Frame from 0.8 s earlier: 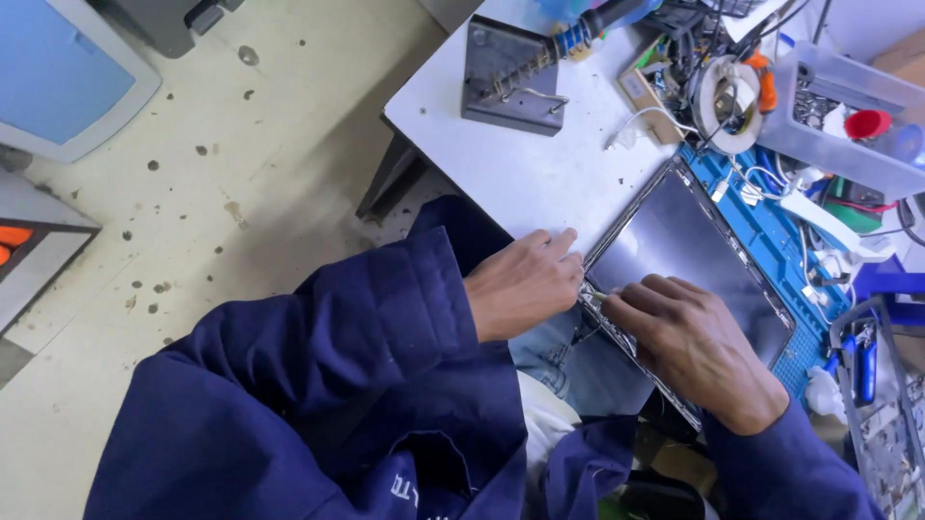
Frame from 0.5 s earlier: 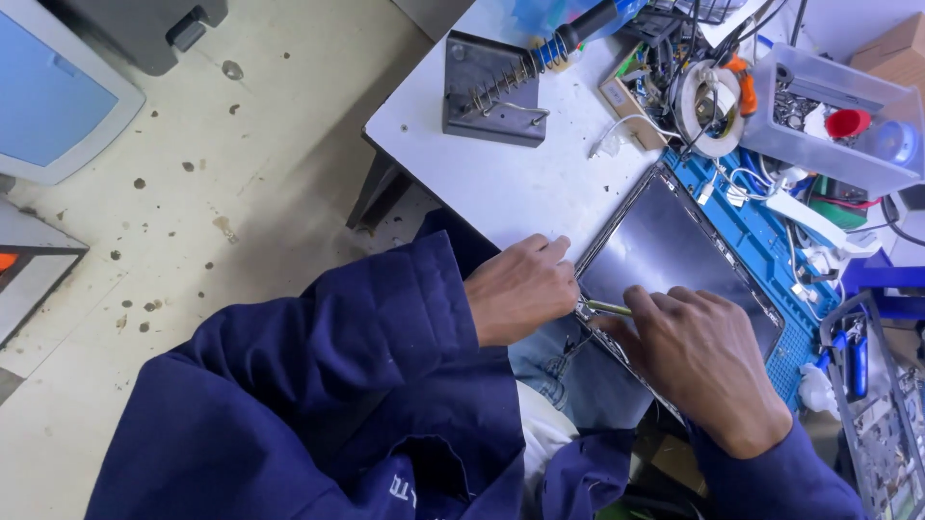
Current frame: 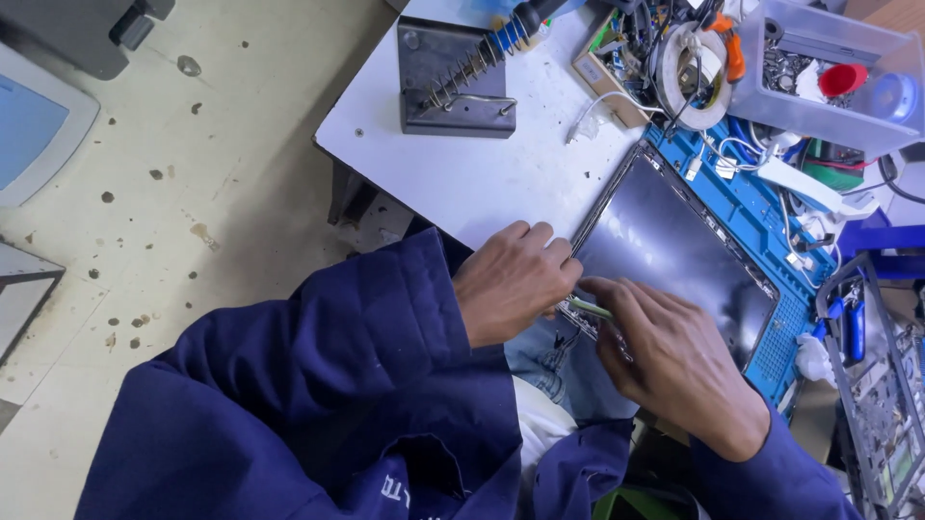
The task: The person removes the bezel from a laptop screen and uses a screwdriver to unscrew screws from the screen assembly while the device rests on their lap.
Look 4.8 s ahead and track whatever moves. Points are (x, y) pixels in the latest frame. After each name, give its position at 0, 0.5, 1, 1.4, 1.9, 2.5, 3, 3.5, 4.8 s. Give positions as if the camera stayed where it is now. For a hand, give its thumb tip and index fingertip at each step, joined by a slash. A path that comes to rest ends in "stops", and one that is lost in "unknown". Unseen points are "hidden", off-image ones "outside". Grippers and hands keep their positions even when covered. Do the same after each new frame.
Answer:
thin green screwdriver: (591, 306) (601, 309) (621, 312) (616, 310) (616, 306) (641, 325) (646, 334) stops
left hand: (551, 303)/(552, 285) (524, 277)/(558, 278) (570, 325)/(558, 288) (557, 273)/(556, 285) (548, 267)/(556, 283) (560, 265)/(559, 294) (560, 267)/(572, 287) (556, 266)/(575, 287) (553, 268)/(564, 288)
right hand: (595, 322)/(590, 294) (604, 326)/(597, 286) (615, 317)/(620, 296) (605, 311)/(606, 292) (605, 307)/(608, 291) (644, 336)/(644, 317) (652, 349)/(650, 321) (650, 348)/(649, 320) (652, 354)/(649, 327)

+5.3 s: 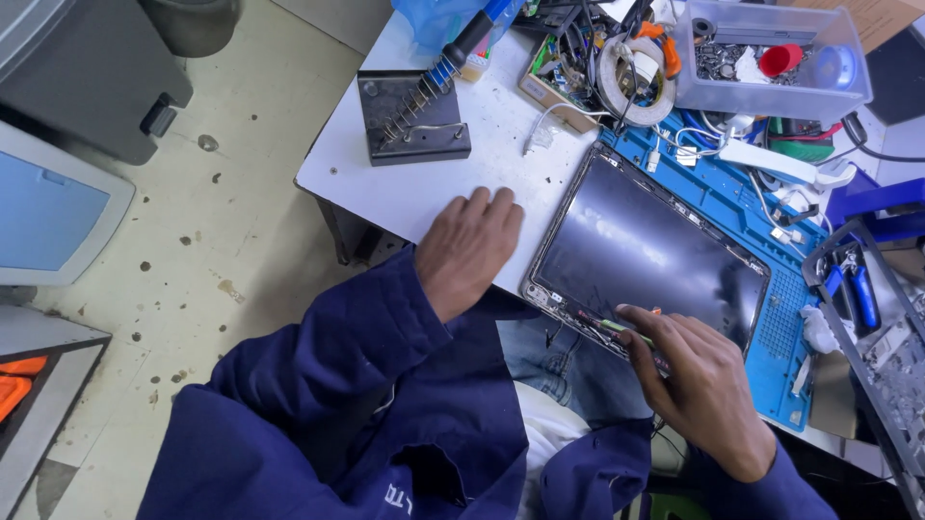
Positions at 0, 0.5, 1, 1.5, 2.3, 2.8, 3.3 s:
thin green screwdriver: (619, 328) (611, 324) (547, 289) (543, 288) hidden hidden hidden
left hand: (492, 228)/(505, 234) (521, 258)/(525, 252) (520, 295)/(531, 270) stops
right hand: (625, 340)/(620, 313) (613, 337)/(606, 314) (566, 298)/(553, 295) (551, 295)/(547, 288) (557, 298)/(547, 292) (546, 302)/(546, 296) (562, 309)/(555, 305)

